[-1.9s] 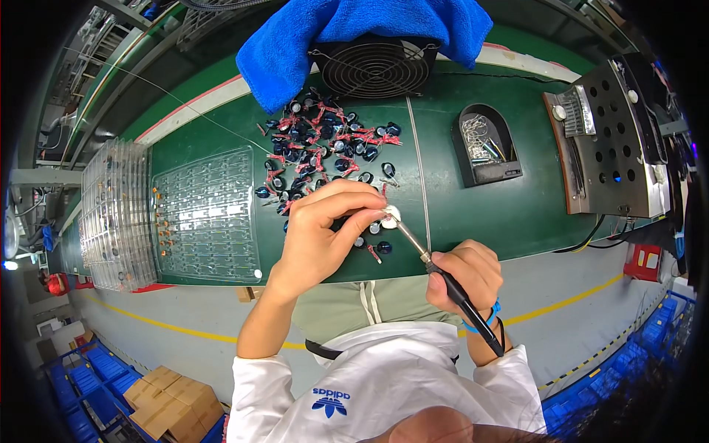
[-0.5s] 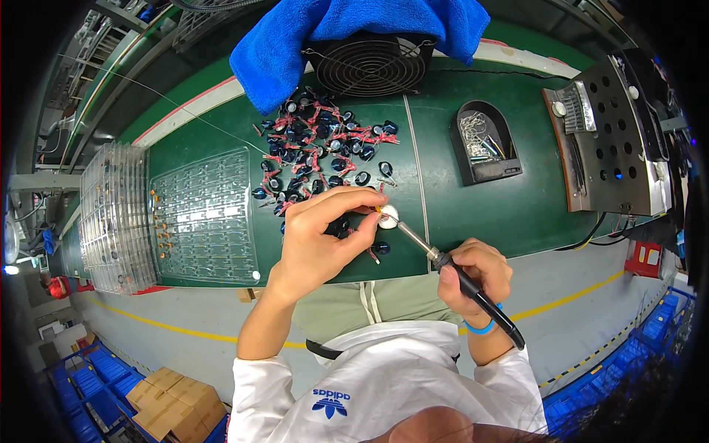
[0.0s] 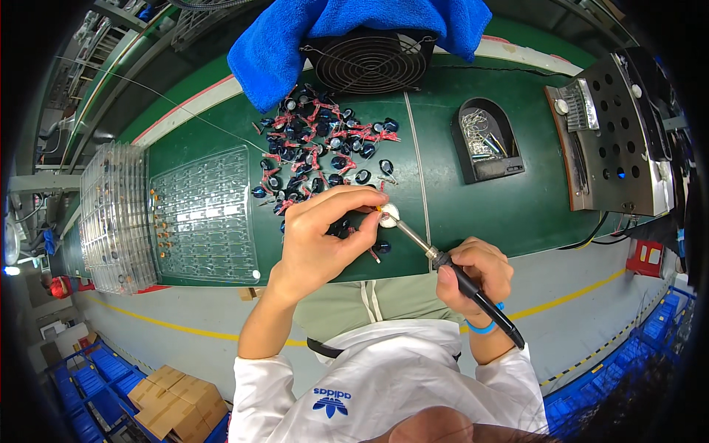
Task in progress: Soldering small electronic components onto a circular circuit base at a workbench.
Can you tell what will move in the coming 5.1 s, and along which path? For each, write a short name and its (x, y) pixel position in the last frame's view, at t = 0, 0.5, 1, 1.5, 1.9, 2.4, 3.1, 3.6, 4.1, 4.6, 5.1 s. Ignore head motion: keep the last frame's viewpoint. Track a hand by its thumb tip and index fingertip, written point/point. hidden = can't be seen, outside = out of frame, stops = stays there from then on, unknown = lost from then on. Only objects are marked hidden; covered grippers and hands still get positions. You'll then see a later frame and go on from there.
soldering iron with black handle: (453, 271) (451, 272) (467, 265) (515, 208) (476, 196) (459, 220) (452, 235) (451, 235) (451, 229) (457, 232) (413, 225)
tiny circuit board with orange tip: (380, 209) (382, 209) (384, 209) (292, 229) (86, 237) hidden hidden hidden hidden hidden hidden
small round component with red wires: (388, 214) (388, 214) (390, 212) (301, 238) hidden hidden hidden hidden hidden hidden hidden
small round component with red wires: hidden hidden hidden hidden hidden hidden (287, 204) (294, 204) (283, 184) (299, 192) (332, 228)
right hand: (434, 263)/(454, 258) (434, 265)/(451, 263) (447, 270)/(476, 250) (503, 201)/(518, 183) (468, 205)/(482, 176) (439, 230)/(452, 194) (426, 241)/(426, 224) (421, 236)/(425, 224) (427, 237)/(427, 221) (427, 240)/(429, 223) (354, 250)/(372, 219)

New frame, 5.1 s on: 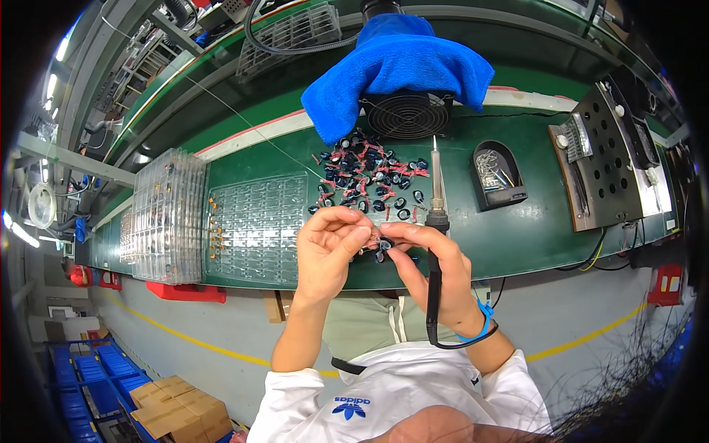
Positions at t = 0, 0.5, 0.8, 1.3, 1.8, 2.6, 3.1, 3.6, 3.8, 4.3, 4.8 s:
soldering iron with black handle: (436, 235) (450, 231) (456, 232) (452, 235) (452, 232) (446, 236) (445, 237) (407, 223) (463, 232) (462, 251) (459, 248)
small round component with red wires: (374, 237) (383, 239) (381, 240) (379, 240) (384, 242) (380, 252) (370, 256) (354, 228) (366, 230) (418, 230) (415, 228)
left hand: (359, 233)/(351, 215) (370, 250)/(368, 239) (367, 249)/(360, 238) (367, 248)/(355, 236) (375, 256)/(369, 229) (365, 249)/(357, 228) (359, 253)/(353, 238) (334, 228)/(326, 215) (355, 234)/(358, 228) (408, 230)/(411, 218) (298, 216)/(296, 202)
right hand: (390, 256)/(406, 226) (403, 246)/(422, 215) (406, 248)/(428, 220) (405, 248)/(425, 221) (400, 251)/(425, 217) (395, 255)/(417, 224) (395, 254)/(414, 227) (388, 243)/(387, 213) (429, 237)/(433, 216) (441, 251)/(441, 246) (440, 255)/(436, 242)

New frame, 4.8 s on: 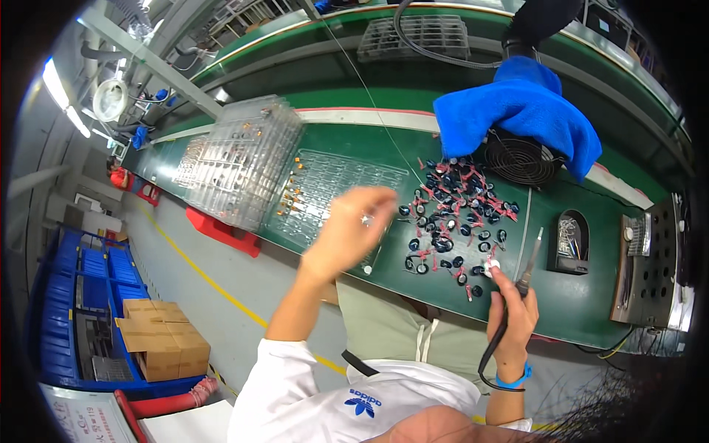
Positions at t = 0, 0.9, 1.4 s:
soldering iron with black handle: (518, 295) (521, 330) (520, 338)
tiny circuit board with orange tip: hidden (424, 213) (481, 254)
left hand: (385, 209)/(388, 196) (413, 221)/(422, 206) (470, 255)/(480, 245)
right hand: (498, 294)/(503, 282) (509, 328)/(526, 310) (518, 327)/(525, 321)

